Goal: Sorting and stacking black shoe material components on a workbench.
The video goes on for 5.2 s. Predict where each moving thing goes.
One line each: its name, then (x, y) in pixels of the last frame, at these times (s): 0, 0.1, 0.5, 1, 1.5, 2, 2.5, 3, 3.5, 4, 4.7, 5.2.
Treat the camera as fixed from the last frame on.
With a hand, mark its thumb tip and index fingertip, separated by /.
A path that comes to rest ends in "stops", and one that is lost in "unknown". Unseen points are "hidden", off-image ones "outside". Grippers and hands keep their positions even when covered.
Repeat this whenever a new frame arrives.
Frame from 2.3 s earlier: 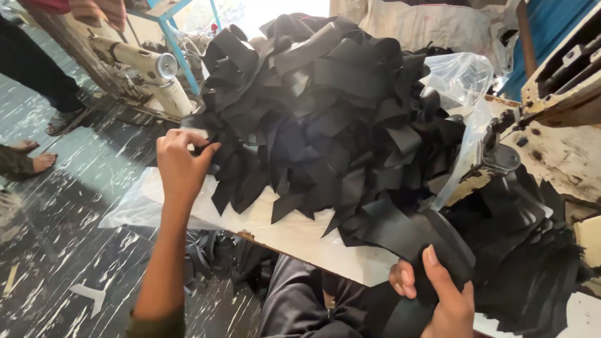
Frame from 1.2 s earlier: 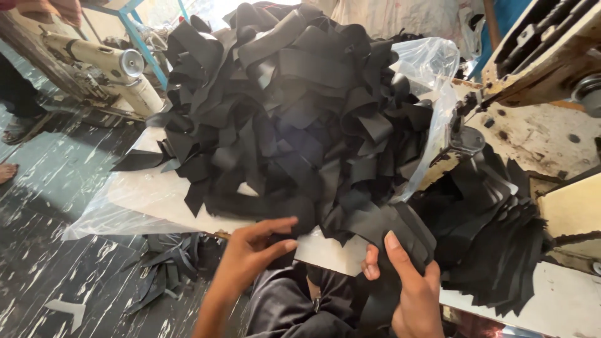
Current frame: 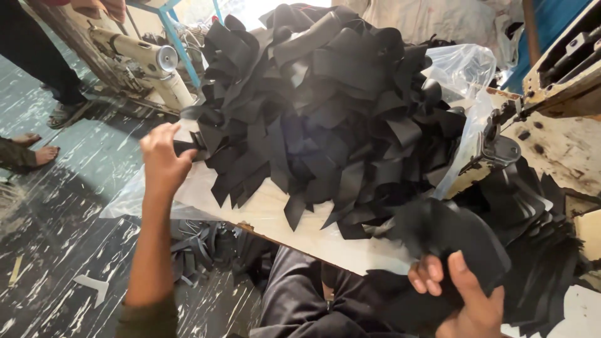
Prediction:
stack of black curved strips: (460, 246) (452, 246) (444, 247) (441, 248) (443, 248) (425, 249) (494, 261) (460, 259) (452, 260) (461, 268) (463, 258) (465, 261)
black curved strip: (190, 146) (195, 146) (206, 142) (207, 138) (193, 132) (401, 245) hidden hidden hidden hidden hidden hidden
black curved strip: hidden hidden hidden hidden hidden hidden (328, 182) (345, 231) (339, 243) (431, 285) hidden hidden
black curved strip: hidden hidden hidden hidden hidden hidden hidden hidden hidden hidden (373, 205) (358, 189)
left hand: (191, 154)/(179, 126) (199, 157)/(194, 132) (205, 154)/(206, 134) (207, 147)/(212, 131) (191, 114)/(155, 117) (395, 283)/(389, 205) (340, 190)/(325, 169) (352, 257)/(348, 217) (333, 255)/(342, 233) (405, 320)/(414, 309) (354, 218)/(361, 211) (355, 187)/(345, 167)
right hand: (458, 260)/(449, 251) (445, 257)/(439, 241) (436, 256)/(428, 260) (429, 256)/(420, 262) (435, 256)/(424, 251) (428, 268)/(405, 247) (482, 269)/(474, 263) (445, 259)/(440, 242) (440, 259)/(434, 243) (467, 269)/(451, 256) (429, 260)/(433, 247) (440, 259)/(440, 251)

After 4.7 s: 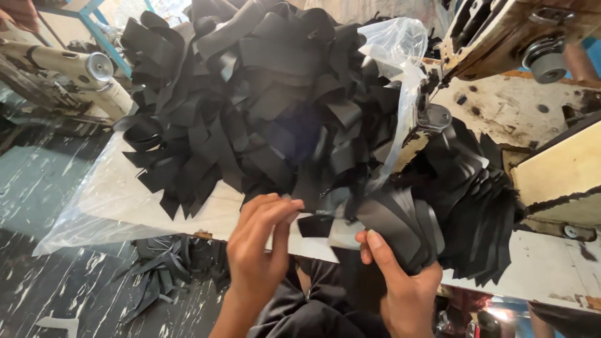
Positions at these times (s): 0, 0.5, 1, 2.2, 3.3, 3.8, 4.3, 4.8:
stack of black curved strips: (404, 233) (406, 235) (393, 235) (393, 231) (400, 229) (418, 234) (412, 231) (389, 220)
black curved strip: (310, 199) (302, 184) (364, 239) hidden hidden hidden hidden hidden
black curved strip: hidden hidden hidden hidden hidden (259, 184) (262, 196) (361, 213)
left hand: (295, 215)/(298, 207) (299, 183)/(285, 164) (360, 286)/(367, 203) (368, 297)/(380, 277) (331, 269)/(337, 213) (258, 194)/(266, 183) (249, 191)/(256, 181) (328, 239)/(339, 222)
right hand: (374, 241)/(376, 228) (384, 237)/(384, 230) (378, 265)/(388, 227) (393, 253)/(378, 241) (400, 233)/(394, 216) (412, 254)/(409, 235) (393, 253)/(398, 229) (345, 249)/(362, 230)

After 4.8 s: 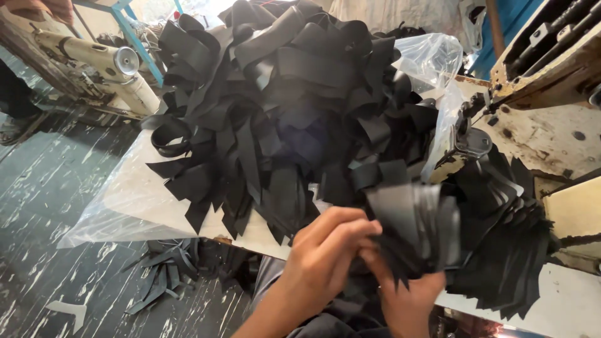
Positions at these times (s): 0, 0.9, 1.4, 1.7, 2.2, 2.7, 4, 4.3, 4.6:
stack of black curved strips: (415, 230) (459, 256) (435, 240) (429, 246) (442, 256) (457, 249) (477, 259) (412, 253) (418, 236)
black curved strip: hidden (382, 182) (413, 235) hidden hidden hidden hidden hidden hidden
black curved strip: hidden hidden (289, 192) (287, 191) (284, 194) (282, 204) (273, 178) (392, 189) (402, 230)
left hand: (359, 244)/(373, 228) (387, 210)/(387, 159) (408, 302)/(415, 251) (297, 181)/(267, 170) (282, 174)/(276, 162) (274, 207)/(272, 197) (284, 191)/(295, 136) (371, 206)/(410, 179) (399, 334)/(414, 250)
right hand: (368, 255)/(385, 237) (439, 253)/(444, 242) (470, 253)/(442, 262) (418, 254)/(410, 265) (427, 277)/(434, 289) (452, 248)/(448, 262) (490, 259)/(462, 239) (408, 246)/(396, 225) (417, 266)/(414, 244)

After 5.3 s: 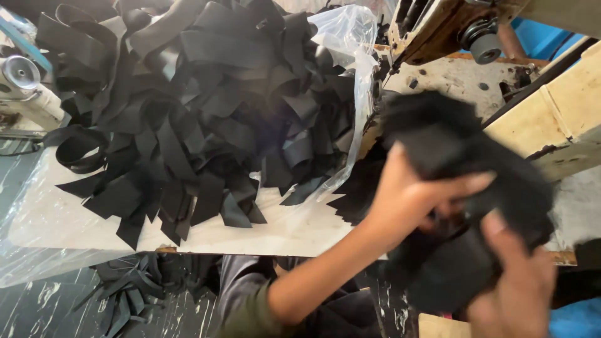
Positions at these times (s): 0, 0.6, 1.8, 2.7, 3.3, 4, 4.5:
stack of black curved strips: (479, 192) (462, 205) (460, 193) stops
stack of black curved strips: hidden hidden hidden (356, 229) (369, 229) (342, 229) (343, 227)
black curved strip: hidden hidden (231, 204) (346, 219) hidden hidden hidden
black curved strip: hidden hidden hidden hidden (241, 200) (323, 228) hidden
left hand: (480, 179)/(459, 181) (416, 247)/(410, 238) (229, 194)/(213, 165) (231, 224)/(232, 213) (257, 198)/(246, 183) (311, 285)/(313, 210) (311, 282)/(316, 178)
right hand: (495, 228)/(498, 206) (486, 171)/(485, 178) (299, 264)/(298, 255) (358, 245)/(343, 241) (380, 224)/(353, 218) (362, 242)/(341, 229) (339, 252)/(323, 241)

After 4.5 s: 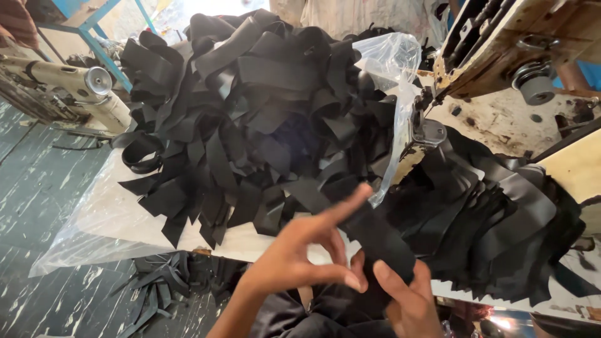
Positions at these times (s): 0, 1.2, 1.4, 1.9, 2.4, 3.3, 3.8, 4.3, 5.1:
stack of black curved strips: (385, 244) (432, 246) (433, 243) (416, 236) (446, 248) (387, 208) (393, 216) (463, 245) (492, 264)
black curved strip: hidden (302, 136) (308, 161) (393, 218) hidden hidden hidden hidden hidden
black curved strip: hidden hidden hidden hidden (336, 149) (356, 200) (351, 255) hidden hidden
left hand: (354, 292)/(366, 193) (284, 150)/(292, 141) (310, 165)/(307, 157) (379, 305)/(379, 292) (335, 160)/(347, 143) (341, 205)/(342, 185) (346, 285)/(345, 277) (297, 201)/(302, 197) (338, 304)/(346, 297)
right hand: (380, 269)/(363, 256) (427, 251)/(418, 244) (429, 249)/(416, 242) (429, 242)/(400, 241) (463, 252)/(444, 253) (384, 218)/(369, 213) (418, 205)/(377, 215) (482, 249)/(473, 239) (507, 274)/(503, 278)

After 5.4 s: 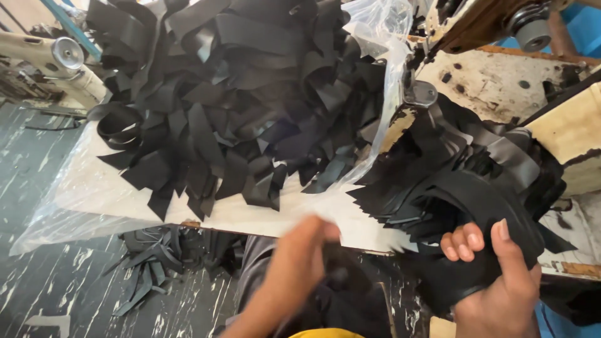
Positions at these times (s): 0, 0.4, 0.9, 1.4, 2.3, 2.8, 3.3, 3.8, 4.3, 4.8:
stack of black curved strips: (488, 221) (467, 227) (384, 241) (464, 216) (439, 213) (384, 237) (447, 214) (425, 209) (414, 213) (459, 211)
black curved strip: (333, 258) (293, 168) (379, 225) hidden hidden hidden hidden hidden hidden hidden
black curved strip: hidden hidden hidden hidden (296, 176) (380, 224) hidden hidden hidden hidden
black curved strip: hidden hidden hidden hidden hidden hidden (331, 147) (309, 146) (359, 192) (455, 191)
left hand: (320, 244)/(331, 235) (292, 133)/(290, 131) (389, 250)/(398, 255) (304, 268)/(307, 234) (299, 154)/(295, 154) (369, 260)/(380, 243) (330, 150)/(334, 142) (290, 145)/(281, 140) (353, 214)/(353, 168) (343, 147)/(322, 124)
right hand: (498, 231)/(499, 238) (472, 234)/(465, 227) (367, 279)/(355, 251) (478, 226)/(476, 222) (436, 219)/(429, 211) (361, 278)/(354, 249) (474, 218)/(448, 217) (449, 204)/(423, 197) (414, 204)/(405, 198) (493, 214)/(453, 212)

